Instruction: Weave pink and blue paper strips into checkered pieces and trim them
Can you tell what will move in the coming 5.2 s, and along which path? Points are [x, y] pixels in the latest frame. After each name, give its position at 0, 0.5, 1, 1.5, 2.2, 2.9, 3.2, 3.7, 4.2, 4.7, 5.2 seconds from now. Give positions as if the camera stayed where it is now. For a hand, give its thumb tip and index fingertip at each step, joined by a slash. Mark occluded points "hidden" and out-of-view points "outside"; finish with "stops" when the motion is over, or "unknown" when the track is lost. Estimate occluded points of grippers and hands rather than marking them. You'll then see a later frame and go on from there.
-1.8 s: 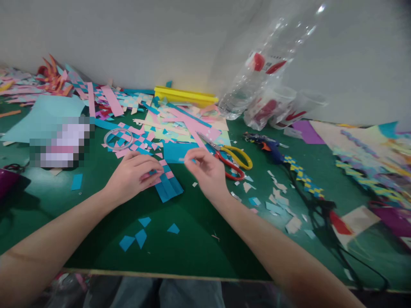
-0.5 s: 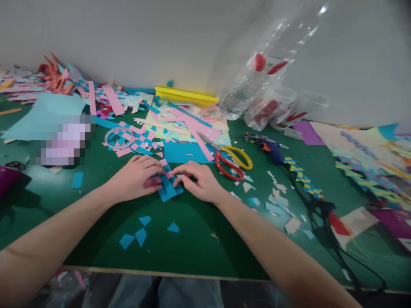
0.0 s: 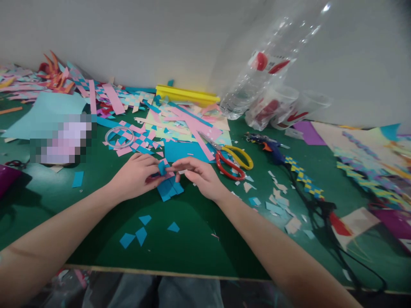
left hand: [164, 179]/[156, 179] [162, 173]/[155, 179] [160, 173]/[157, 178] [161, 174]/[159, 177] [162, 181]/[163, 176] [166, 190]/[161, 177] [168, 192]/[162, 176] stops
right hand: [182, 173]/[173, 168] [173, 176]/[170, 178] [168, 178]/[167, 180] [167, 180]/[166, 181] [166, 183]/[171, 186] [165, 181]/[166, 182] [164, 180]/[170, 184] [165, 180]/[163, 183] [164, 181]/[166, 183] [165, 181]/[168, 183] [166, 181]/[170, 184]

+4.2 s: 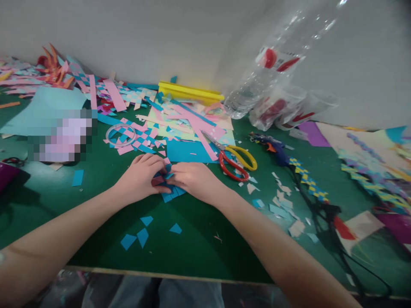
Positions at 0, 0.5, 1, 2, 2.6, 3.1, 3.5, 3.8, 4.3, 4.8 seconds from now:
left hand: [170, 193]/[164, 176] [171, 192]/[164, 175] [172, 192]/[164, 175] [167, 182]/[164, 177] [164, 179]/[164, 176] [163, 181]/[163, 177] [163, 180]/[163, 177] [162, 180]/[163, 177] [164, 179]/[164, 177] [171, 189]/[170, 168]

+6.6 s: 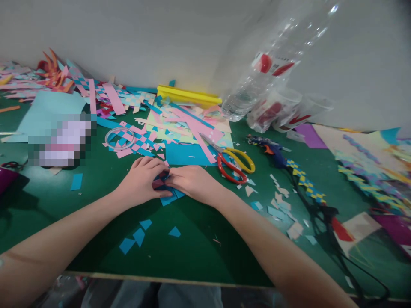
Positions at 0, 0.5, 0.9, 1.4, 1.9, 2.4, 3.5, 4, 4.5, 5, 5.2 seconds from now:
left hand: [171, 195]/[168, 174] [171, 195]/[168, 173] [171, 195]/[169, 173] [171, 196]/[168, 171] [171, 196]/[166, 174] [171, 196]/[167, 172] [168, 180]/[168, 171] [166, 180]/[165, 175] [165, 176]/[166, 177] [160, 176]/[165, 177] [160, 178]/[164, 180]
right hand: [167, 184]/[166, 185] [168, 184]/[167, 185] [168, 183]/[174, 186] [168, 181]/[168, 182] [169, 176]/[168, 175] [170, 174]/[169, 172] [174, 182]/[172, 185] [173, 184]/[172, 186] [177, 184]/[175, 191] [176, 186]/[170, 190] [176, 188]/[170, 192]

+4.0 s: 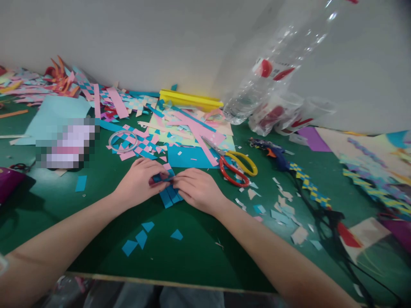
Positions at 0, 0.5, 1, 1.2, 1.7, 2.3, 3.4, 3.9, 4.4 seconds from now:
pink and blue woven paper piece: [166, 185] [167, 185] [166, 184] [166, 185] [165, 184] [166, 182] [165, 178] [178, 162] [177, 167]
left hand: [168, 182]/[167, 178] [168, 178]/[169, 179] [163, 179]/[167, 179] [162, 180]/[167, 182] [160, 179]/[165, 186] [166, 180]/[160, 165] [161, 173]/[164, 157] [152, 163]/[159, 159] [156, 172]/[159, 186]
right hand: [176, 186]/[174, 188] [179, 186]/[178, 193] [178, 188]/[172, 192] [178, 190]/[173, 194] [179, 190]/[171, 194] [186, 175]/[177, 176] [173, 179]/[174, 164] [186, 164]/[188, 166] [188, 174]/[183, 174]

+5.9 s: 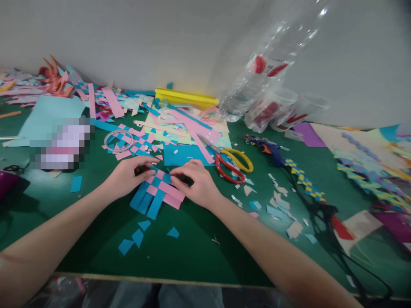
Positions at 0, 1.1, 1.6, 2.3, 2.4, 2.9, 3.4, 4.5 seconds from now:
thin roll of double-sided tape: [119, 142] [119, 142] [119, 142] [119, 142] [119, 142] [119, 140] [150, 148] [142, 149]
left hand: [154, 171]/[158, 163] [157, 199]/[165, 174] [157, 196]/[163, 177] [156, 184]/[158, 170] [144, 161]/[144, 155] [120, 148]/[123, 151] [149, 163]/[155, 161] [149, 167]/[157, 159]
right hand: [172, 178]/[170, 179] [170, 193]/[165, 184] [170, 194]/[166, 184] [170, 193]/[168, 186] [170, 193]/[167, 186] [173, 183]/[171, 184] [157, 196]/[152, 170] [166, 187]/[157, 175]

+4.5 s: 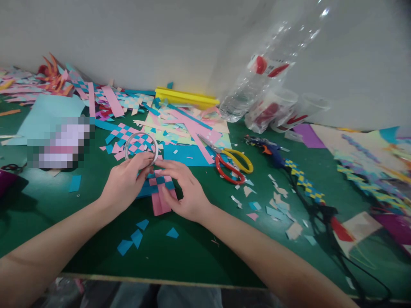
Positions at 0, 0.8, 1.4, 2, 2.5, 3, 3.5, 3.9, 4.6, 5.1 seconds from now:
thin roll of double-sided tape: [141, 149] [155, 159] [122, 132] [124, 145] stops
small white piece of tape: hidden hidden [164, 184] [168, 179] [169, 180] [163, 175] [175, 168] [171, 175] [170, 177] [178, 171]
left hand: [148, 167]/[156, 159] [162, 180]/[169, 177] [134, 149]/[140, 142] [154, 171]/[163, 170] [162, 185]/[167, 183] [161, 179]/[162, 181] [163, 209]/[169, 190] [164, 218]/[166, 197] [163, 206]/[165, 193] [163, 184]/[162, 186]
right hand: [165, 187]/[156, 175] [166, 178]/[168, 185] [171, 184]/[166, 188] [170, 178]/[172, 182] [168, 181]/[172, 178] [165, 188]/[163, 180] [180, 168]/[177, 167] [176, 175]/[173, 181] [174, 174]/[171, 178] [183, 173]/[178, 168]

